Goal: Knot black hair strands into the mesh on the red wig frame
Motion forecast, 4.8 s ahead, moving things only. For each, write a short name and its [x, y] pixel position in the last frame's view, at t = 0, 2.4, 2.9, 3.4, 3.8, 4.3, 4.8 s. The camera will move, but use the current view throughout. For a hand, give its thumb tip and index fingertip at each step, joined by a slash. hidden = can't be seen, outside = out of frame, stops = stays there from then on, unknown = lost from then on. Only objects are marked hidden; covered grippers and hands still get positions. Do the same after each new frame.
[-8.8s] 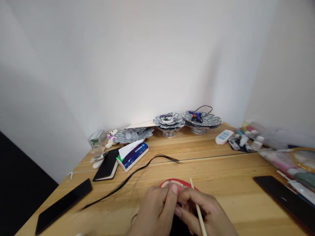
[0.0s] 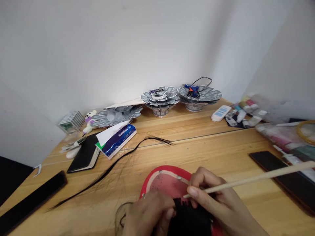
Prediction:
wooden-handled hair hook: [251, 180] [225, 166] [211, 160] [220, 163] [240, 172] [211, 163] [214, 164]
small folded lock of black hair: [123, 208] [136, 198] [138, 189] [148, 195] [157, 201] [170, 209] [170, 203]
left hand: [173, 202]/[177, 209] [182, 212]/[187, 219] [179, 222]/[184, 222] [173, 213]/[179, 221] [173, 215]/[181, 223] [172, 205]/[174, 216] [173, 191]/[171, 211]
right hand: [185, 184]/[195, 200] [187, 173]/[192, 192] [185, 166]/[187, 186] [188, 174]/[190, 191] [190, 181]/[189, 199] [185, 173]/[189, 188] [185, 174]/[187, 190]

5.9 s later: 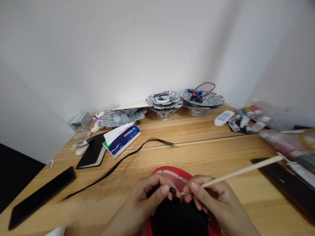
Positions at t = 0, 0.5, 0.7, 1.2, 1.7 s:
wooden-handled hair hook: [232, 175] [229, 173] [233, 175] [221, 170] [215, 164]

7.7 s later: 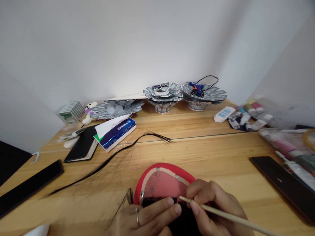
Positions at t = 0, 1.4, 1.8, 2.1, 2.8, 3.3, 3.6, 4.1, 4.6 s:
wooden-handled hair hook: [231, 218] [254, 190] [248, 182] [245, 182] [241, 180] [239, 179] [239, 179] [239, 178] [230, 174]
small folded lock of black hair: [126, 199] [127, 196] [168, 203] hidden hidden hidden hidden hidden hidden
left hand: [165, 227]/[177, 217] [165, 235]/outside [167, 200]/[176, 213] [172, 200]/[175, 216] [167, 203]/[171, 209] [164, 212]/[168, 212] [160, 214]/[168, 219] [176, 228]/outside [171, 222]/outside
right hand: [193, 198]/[197, 213] [191, 188]/[195, 201] [190, 183]/[190, 190] [189, 184]/[191, 192] [189, 186]/[192, 191] [188, 183]/[190, 188] [189, 183]/[190, 189] [191, 183]/[188, 187] [190, 181]/[191, 190]

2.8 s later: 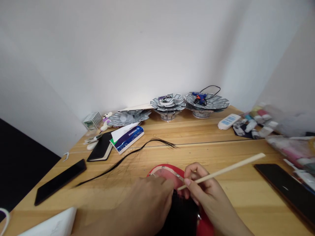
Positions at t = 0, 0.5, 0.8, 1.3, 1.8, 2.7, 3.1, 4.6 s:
wooden-handled hair hook: [220, 172] [220, 171] [220, 171] [219, 170] [213, 167] [211, 166] [216, 171] [210, 167]
left hand: [167, 192]/[170, 199] [164, 199]/[169, 202] [161, 200]/[168, 206] [171, 206]/[177, 218] [168, 201]/[173, 213] [171, 186]/[173, 201] [169, 178]/[168, 192] [169, 178]/[168, 194]
right hand: [180, 174]/[185, 182] [180, 173]/[185, 180] [181, 172]/[184, 180] [181, 172]/[183, 179] [181, 170]/[186, 181] [182, 171]/[186, 180] [181, 173]/[181, 184] [180, 171]/[183, 192]

